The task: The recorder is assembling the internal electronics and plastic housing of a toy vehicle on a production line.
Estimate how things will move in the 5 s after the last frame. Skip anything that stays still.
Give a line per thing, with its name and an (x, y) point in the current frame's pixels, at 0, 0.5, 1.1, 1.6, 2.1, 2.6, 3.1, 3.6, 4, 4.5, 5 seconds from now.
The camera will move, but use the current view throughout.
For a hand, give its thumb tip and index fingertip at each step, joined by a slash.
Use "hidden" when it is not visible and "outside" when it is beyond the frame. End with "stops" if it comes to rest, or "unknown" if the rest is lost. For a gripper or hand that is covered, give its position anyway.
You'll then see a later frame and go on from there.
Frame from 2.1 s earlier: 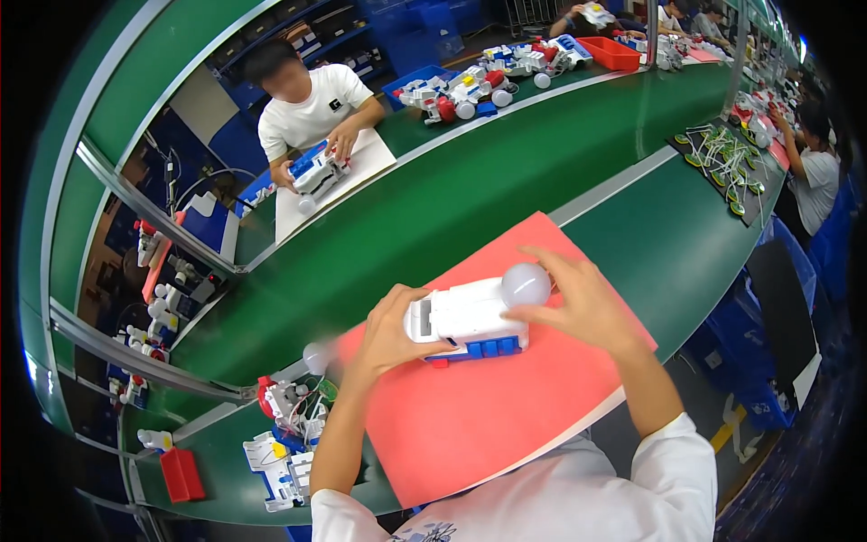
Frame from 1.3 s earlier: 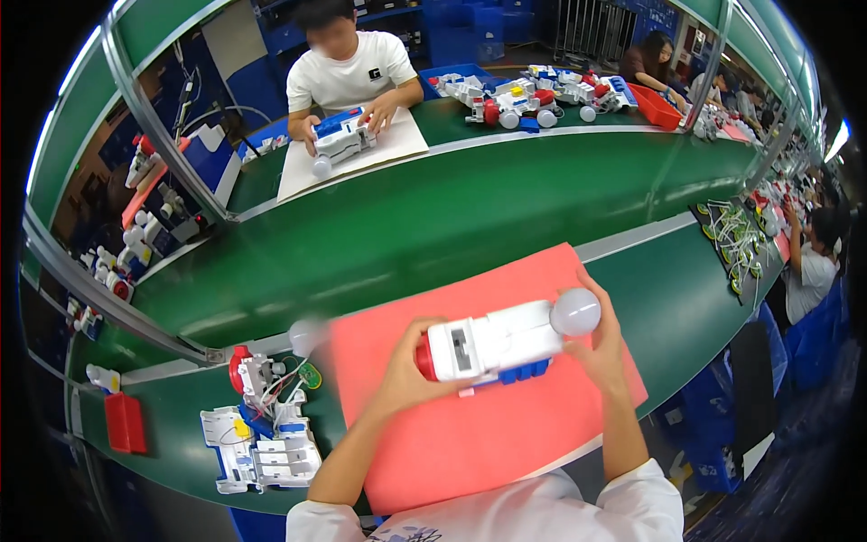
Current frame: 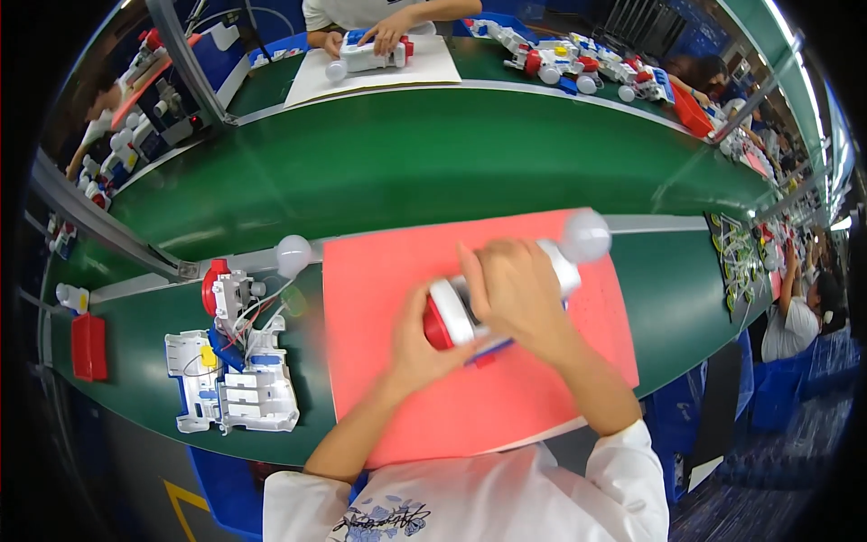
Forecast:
white and blue toy body with bulb: (504, 293) (458, 228) (455, 230) (473, 250) (492, 296) (483, 338) (497, 360) (437, 319) (451, 318) (452, 345) (474, 397)
white and blue housing cover: (507, 314) (432, 219) (423, 226) (453, 276) (487, 333) (479, 382) (498, 404) (439, 307) (452, 308) (462, 365) (482, 419)
red nozzle and motor assembly: (439, 322) (386, 265) hidden hidden hidden hidden hidden hidden (371, 311) (377, 363) (396, 438)
left hand: (480, 334)/(444, 279) (377, 242)/(414, 231) (378, 267)/(405, 244) (351, 267)/(373, 237) (338, 256)/(413, 203) (326, 354)/(435, 257) (472, 425)/(471, 304) (502, 245)/(464, 257) (406, 210)/(402, 221) (413, 375)/(380, 328) (450, 453)/(415, 391)
right hand: (468, 255)/(475, 260) (476, 285)/(515, 249) (419, 320)/(493, 254) (469, 306)/(556, 229) (474, 362)/(574, 273) (463, 423)/(570, 285) (473, 419)/(564, 304) (488, 357)/(485, 332) (521, 303)/(519, 267) (472, 396)/(473, 355) (505, 429)/(572, 386)

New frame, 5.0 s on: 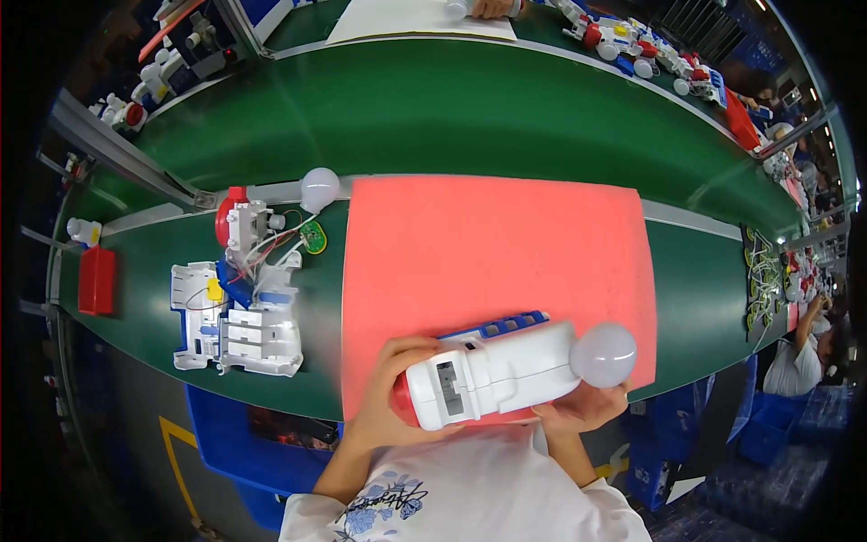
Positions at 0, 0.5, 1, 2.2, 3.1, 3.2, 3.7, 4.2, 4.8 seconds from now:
white and blue toy body with bulb: (493, 366) (497, 329) (478, 300) (509, 297) (501, 293) stops
white and blue housing cover: (499, 390) (498, 340) (481, 290) (609, 272) stops
red nozzle and motor assembly: (405, 398) (423, 335) (423, 294) (450, 297) (486, 254) (487, 251) (469, 256) (475, 247) (454, 267)
small blue battery box: hidden hidden hidden (496, 348) (503, 316) (508, 319) (494, 341) (487, 376) (476, 373)
left hand: (458, 422)/(434, 350) (452, 312)/(433, 278) (466, 363)/(419, 258) (450, 333)/(436, 264) (491, 330)/(470, 283) (489, 330)/(477, 291) (487, 348)/(467, 303) (473, 368)/(461, 331) (503, 343)/(453, 298)
right hand: (519, 405)/(596, 372) (542, 291)/(582, 250) (532, 341)/(471, 259) (649, 266)/(659, 246) (504, 285)/(527, 184) (507, 281)/(535, 181) (485, 281)/(511, 178) (472, 272)/(515, 165) (459, 298)/(463, 219)

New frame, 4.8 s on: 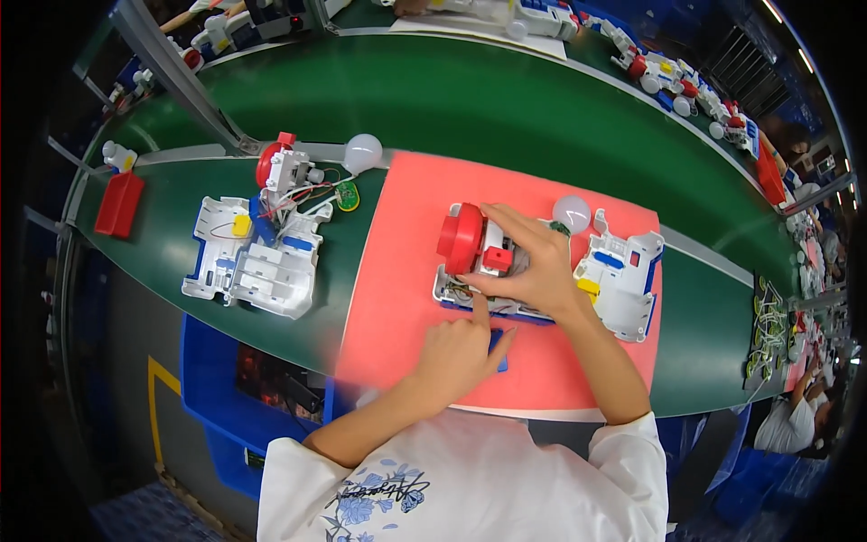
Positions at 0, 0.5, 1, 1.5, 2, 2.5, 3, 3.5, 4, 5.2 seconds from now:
white and blue housing cover: (620, 279) (620, 279) (620, 279) (620, 279) (620, 279) (620, 279) (620, 279) (620, 279) (620, 279) (632, 256)
red nozzle and motor assembly: (474, 241) (471, 258) (460, 254) (457, 260) (459, 261) (450, 264) (444, 259) (450, 240) (459, 238) (459, 238)
small blue battery box: (499, 351) (499, 351) (499, 351) (499, 351) (499, 351) (499, 351) (499, 351) (499, 351) (499, 351) (471, 354)
left hand: (506, 333)/(465, 280) (500, 339)/(457, 295) (516, 338)/(478, 301) (504, 340)/(482, 351) (450, 248)/(433, 212) (449, 257)/(446, 222) (439, 243)/(444, 222) (446, 218)/(452, 203) (432, 267)/(428, 238) (466, 385)/(479, 356)
right hand: (473, 275)/(489, 201) (474, 297)/(479, 224) (470, 297)/(461, 226) (468, 300)/(456, 234) (463, 308)/(483, 219) (552, 227)/(560, 200) (533, 245)/(546, 205) (520, 273)/(521, 248) (549, 333)/(557, 302) (660, 285)/(676, 258)

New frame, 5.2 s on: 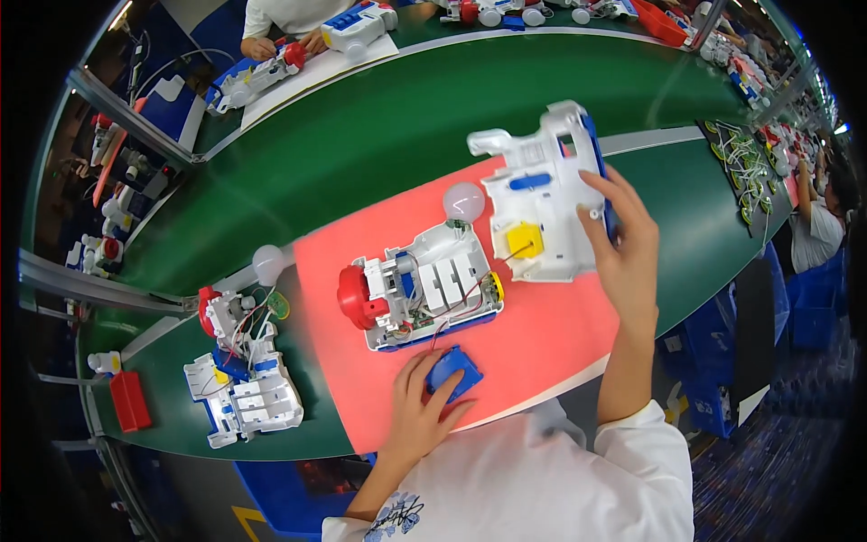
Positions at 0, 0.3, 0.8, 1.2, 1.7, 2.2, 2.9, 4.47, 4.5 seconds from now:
white and blue housing cover: (547, 198) (444, 158) (431, 165) (431, 165) (431, 165) (431, 165) (431, 165) (408, 176) (412, 170)
small blue battery box: (454, 374) (444, 370) (439, 370) (409, 337) (412, 331) (413, 336) (407, 335) (420, 331) (420, 331)
left hand: (467, 401)/(460, 373) (453, 397)/(450, 381) (423, 373)/(421, 360) (390, 355)/(373, 327) (406, 351)/(396, 333) (410, 353)/(402, 334) (416, 348)/(406, 330) (415, 357)/(401, 332) (411, 358)/(398, 333)
right hand: (585, 213)/(585, 176) (475, 141)/(468, 124) (449, 274)/(430, 237) (444, 344)/(409, 317) (450, 333)/(411, 314) (458, 330)/(413, 318) (449, 326)/(409, 315) (416, 147)/(443, 136) (419, 147)/(443, 134)

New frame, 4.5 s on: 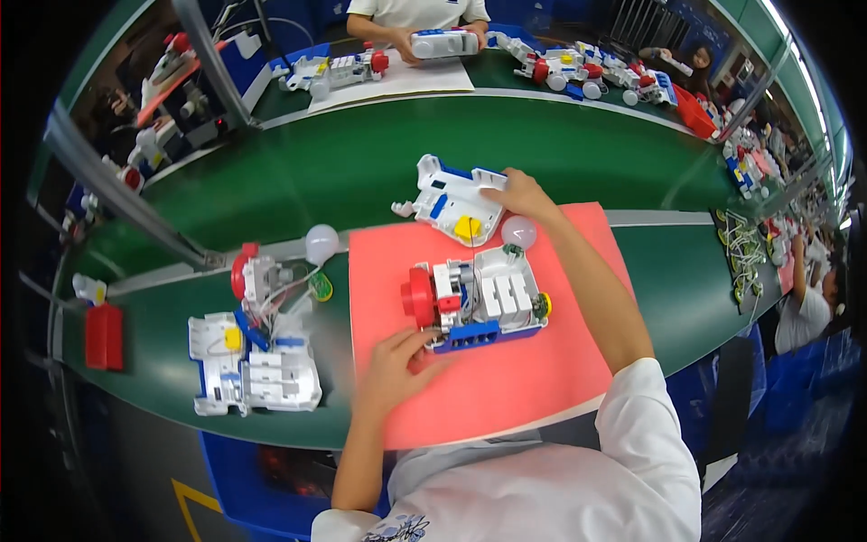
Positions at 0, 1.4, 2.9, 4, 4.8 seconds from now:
white and blue housing cover: (457, 201) (560, 267) (560, 267) (567, 279) (531, 247)
left hand: (438, 364)/(431, 338) (467, 299)/(466, 264) (451, 287)/(462, 281) (444, 318)/(451, 289) (493, 297)/(487, 282)
right hand: (478, 181)/(495, 175) (624, 294)/(588, 254) (626, 318)/(602, 266) (631, 332)/(608, 280) (597, 309)/(582, 234)

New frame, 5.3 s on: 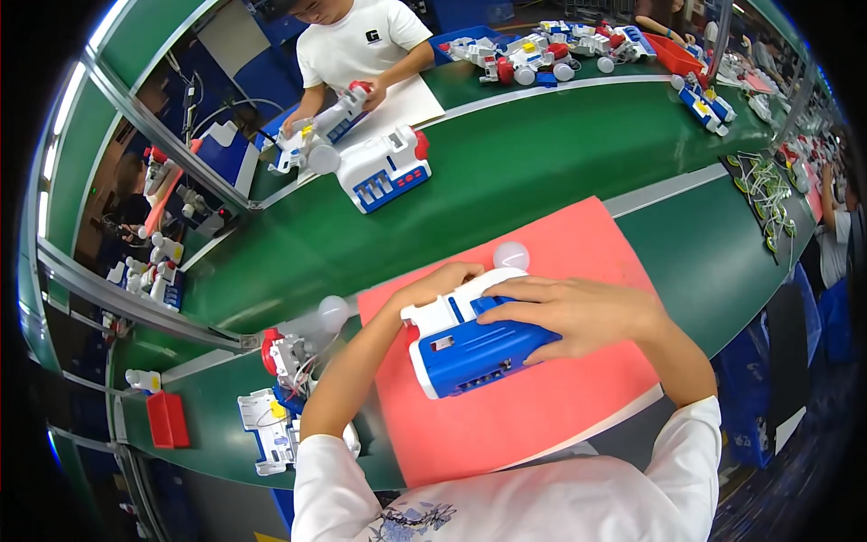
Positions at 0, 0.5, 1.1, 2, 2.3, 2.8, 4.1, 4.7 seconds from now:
white and blue toy body with bulb: (482, 333) (482, 333) (482, 340) (478, 341) (479, 345) (510, 365) (508, 396) (517, 373)
white and blue housing cover: (480, 333) (475, 328) (481, 332) (476, 335) (478, 342) (519, 369) (520, 417) (526, 396)
red nozzle and motor assembly: (427, 349) (427, 349) (420, 337) (420, 333) (424, 345) (457, 402) hidden hidden
left hand: (482, 296)/(487, 290) (406, 290)/(407, 276) (430, 329)/(411, 302) (420, 345)/(410, 315) (445, 380)/(412, 335) (462, 381)/(444, 357) (479, 442)/(472, 397) (517, 416)/(484, 365)
right hand: (535, 358)/(487, 319) (531, 360)/(485, 337) (522, 370)/(481, 338) (516, 375)/(482, 328) (521, 383)/(489, 336) (553, 367)/(558, 299) (540, 402)/(536, 343) (536, 413)/(528, 331)

